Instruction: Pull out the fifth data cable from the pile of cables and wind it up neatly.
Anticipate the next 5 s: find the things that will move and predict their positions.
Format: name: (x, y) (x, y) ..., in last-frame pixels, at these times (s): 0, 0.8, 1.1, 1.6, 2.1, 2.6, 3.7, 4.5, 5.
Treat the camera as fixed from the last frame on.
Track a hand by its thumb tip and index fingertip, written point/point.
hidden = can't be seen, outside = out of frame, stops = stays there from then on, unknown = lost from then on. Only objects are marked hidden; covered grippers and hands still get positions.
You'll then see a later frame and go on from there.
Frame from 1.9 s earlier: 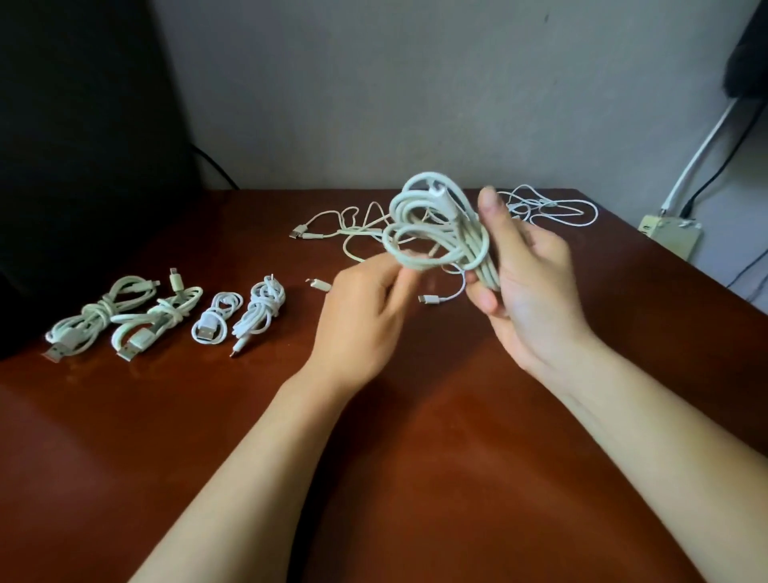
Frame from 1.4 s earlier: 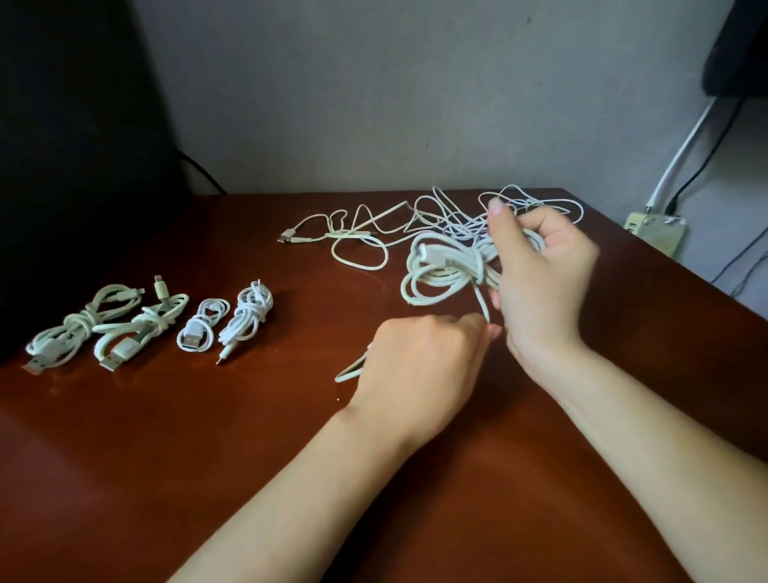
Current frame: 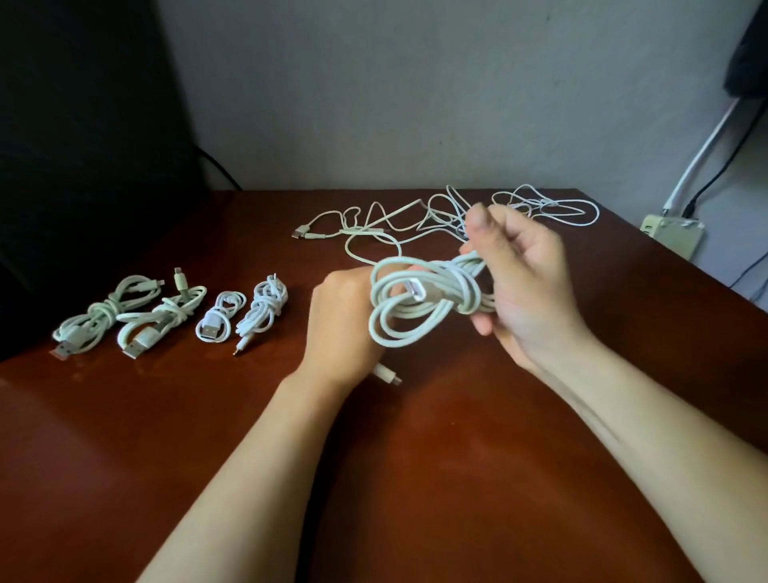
thick white coiled data cable: (446, 288) (497, 244) (502, 248) (467, 286) (440, 315) (429, 311) (471, 256) (459, 276) (448, 282)
left hand: (400, 292)/(394, 315) (455, 325)/(473, 306) (457, 303)/(442, 311) (397, 244)/(390, 278) (397, 230)/(396, 265) (387, 198)/(394, 237) (472, 308)/(446, 344) (468, 286)/(424, 268) (470, 295)/(421, 286)
right hand: (471, 202)/(482, 254) (499, 211)/(524, 226) (507, 219)/(531, 227) (454, 253)/(492, 262) (420, 279)/(459, 286) (426, 248)/(457, 278) (504, 197)/(508, 245) (453, 234)/(469, 265) (416, 273)/(434, 278)

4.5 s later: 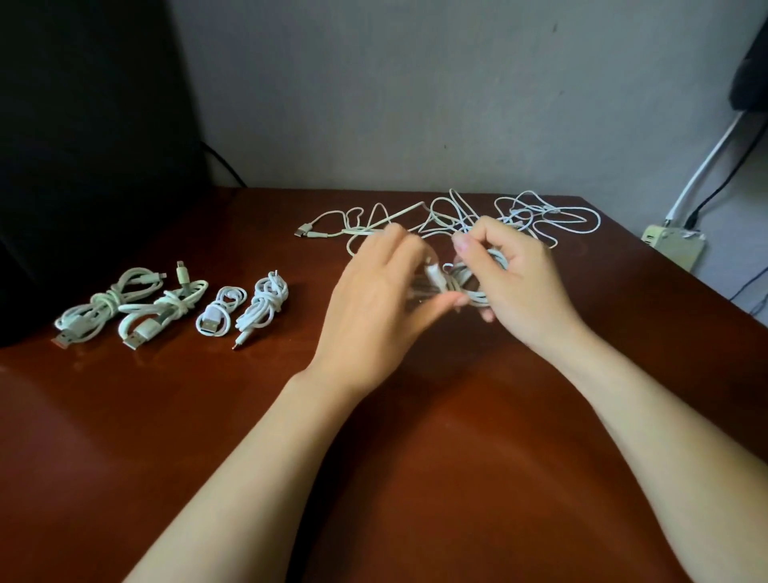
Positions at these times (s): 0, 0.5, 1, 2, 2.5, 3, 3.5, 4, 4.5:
thick white coiled data cable: (458, 278) (447, 283) (464, 265) (456, 276) (457, 297) (468, 291) (456, 296) (407, 238) (405, 220)
left hand: (467, 287)/(424, 269) (468, 296)/(420, 286) (464, 314)/(435, 226) (393, 215)/(427, 259) (446, 341)/(453, 303) (450, 308)/(456, 299) (446, 301)/(455, 308) (409, 254)/(421, 265) (403, 233)/(424, 244)
right hand: (454, 236)/(469, 268) (416, 272)/(433, 279) (473, 215)/(470, 245) (455, 223)/(452, 258) (447, 248)/(447, 279) (456, 242)/(457, 275) (435, 251)/(429, 287) (424, 246)/(417, 264) (417, 248)/(415, 251)

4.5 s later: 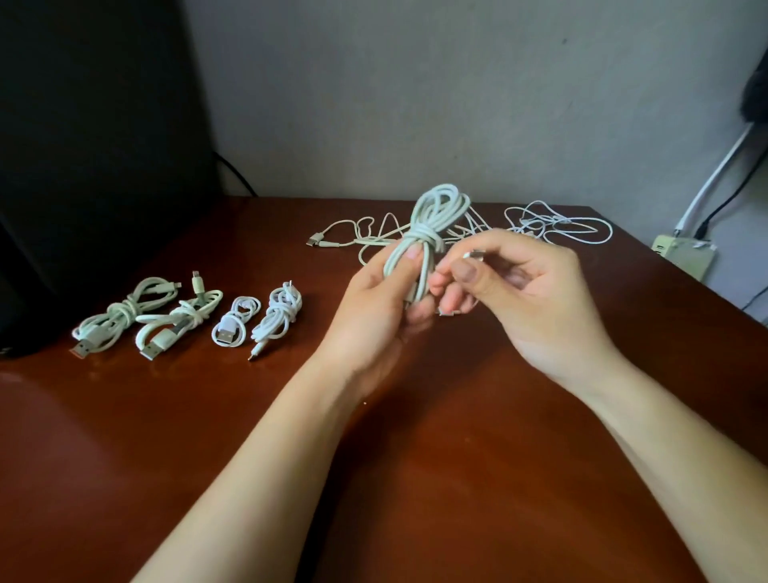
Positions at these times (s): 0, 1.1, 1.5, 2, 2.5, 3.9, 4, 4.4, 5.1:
thick white coiled data cable: (425, 234) (444, 247) (422, 233) (429, 249) (443, 270) (430, 259) (429, 259) (431, 256) (440, 284)
left hand: (421, 247)/(442, 258) (439, 265)/(466, 267) (418, 253)/(443, 246) (428, 263)/(445, 261) (451, 295)/(461, 258) (438, 274)/(436, 224) (437, 275)/(438, 227) (438, 271)/(433, 227) (444, 288)/(454, 255)
right hand: (439, 263)/(437, 267) (477, 256)/(461, 251) (472, 254)/(462, 253) (488, 244)/(477, 214) (457, 270)/(453, 228) (442, 270)/(430, 269) (442, 273)/(432, 271) (442, 262)/(453, 262) (446, 276)/(479, 268)

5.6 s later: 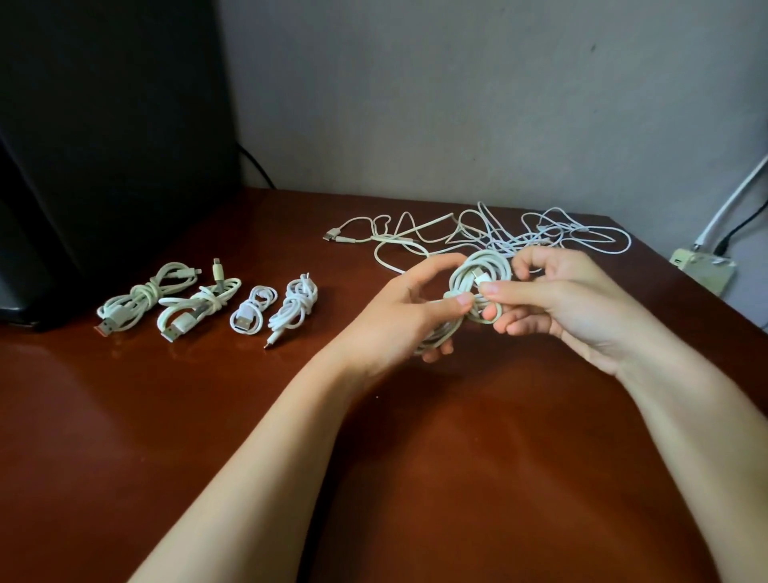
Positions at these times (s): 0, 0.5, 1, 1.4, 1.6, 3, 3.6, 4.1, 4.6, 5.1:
thick white coiled data cable: (473, 288) (469, 278) (476, 283) (468, 264) (466, 263) (469, 290) (482, 301) (482, 291) (491, 283) (490, 286)
left hand: (474, 298)/(481, 261) (474, 289)/(480, 255) (480, 293)/(483, 254) (470, 270)/(470, 238) (472, 269)/(471, 237) (505, 309)/(477, 253) (513, 333)/(483, 252) (505, 299)/(481, 286) (480, 298)/(482, 302) (484, 300)/(492, 292)
right hand: (476, 287)/(519, 274) (477, 276)/(511, 266) (482, 269)/(518, 256) (463, 269)/(483, 215) (467, 264)/(472, 212) (477, 256)/(469, 263) (491, 247)/(505, 265) (491, 245)/(506, 258) (463, 275)/(475, 267) (499, 270)/(483, 266)

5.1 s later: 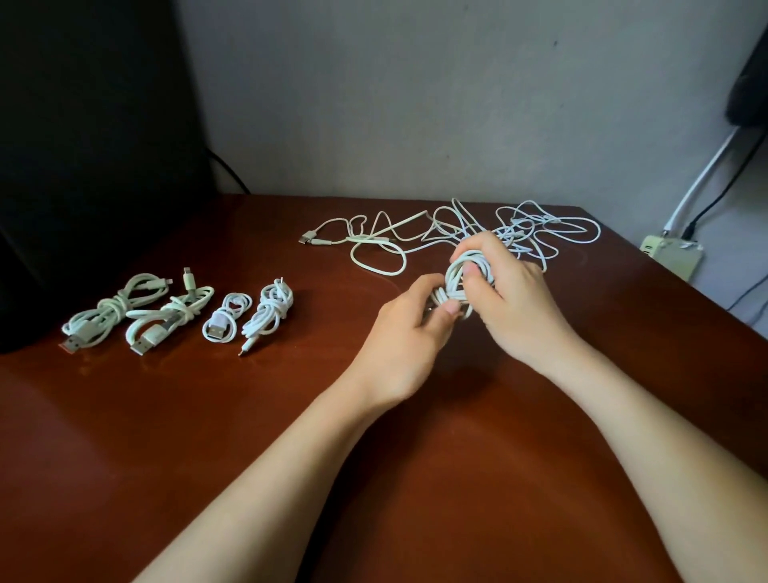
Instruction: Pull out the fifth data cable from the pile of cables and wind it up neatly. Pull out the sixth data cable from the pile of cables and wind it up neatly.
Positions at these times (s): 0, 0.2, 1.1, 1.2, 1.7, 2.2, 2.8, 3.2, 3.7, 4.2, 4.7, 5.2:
thick white coiled data cable: (461, 281) (455, 299) (464, 302) (467, 304) (455, 303) (443, 313) (439, 298) (429, 273) (252, 308) outside outside hidden
left hand: (455, 295)/(463, 287) (457, 292)/(463, 306) (468, 292)/(482, 276) (473, 295)/(483, 277) (482, 326)/(459, 279) (472, 315)/(474, 282) (477, 318)/(443, 238) (451, 289)/(445, 261) (297, 325)/(300, 300) (6, 374)/outside (15, 389)/outside (89, 314)/(80, 264)
right hand: (468, 265)/(453, 262) (456, 257)/(447, 266) (455, 266)/(455, 255) (448, 273)/(457, 259) (434, 274)/(432, 266) (441, 268)/(450, 270) (442, 264)/(447, 260) (436, 262)/(428, 239) (282, 285)/(266, 280) (46, 328)/(59, 303) (32, 368)/(62, 323) (101, 322)/(97, 299)

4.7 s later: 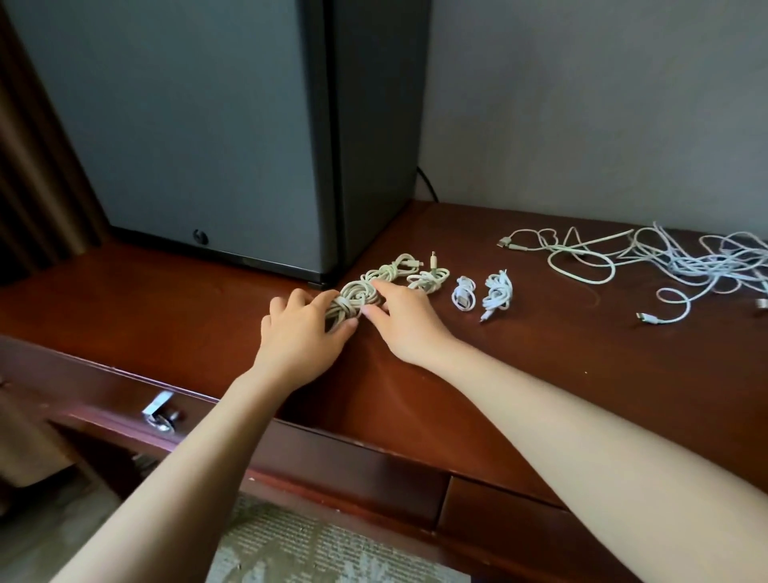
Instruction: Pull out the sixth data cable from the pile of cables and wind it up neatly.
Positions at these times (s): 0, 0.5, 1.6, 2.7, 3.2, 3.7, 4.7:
thick white coiled data cable: (348, 303) hidden (442, 286) stops
long tangled white data cable: (702, 267) (702, 267) (703, 272) (672, 265) (685, 284) (664, 297) (632, 295)
left hand: (356, 311)/(334, 280) (435, 268)/(418, 236) (716, 322)/(692, 295) (681, 250)/(690, 272) outside (716, 291)/(737, 317) (688, 278)/(712, 278)
right hand: (364, 300)/(370, 276) (427, 276)/(416, 261) (699, 300)/(692, 274) (711, 299)/(684, 295) (755, 273)/(736, 276) outside/(753, 239) (729, 287)/(727, 254)

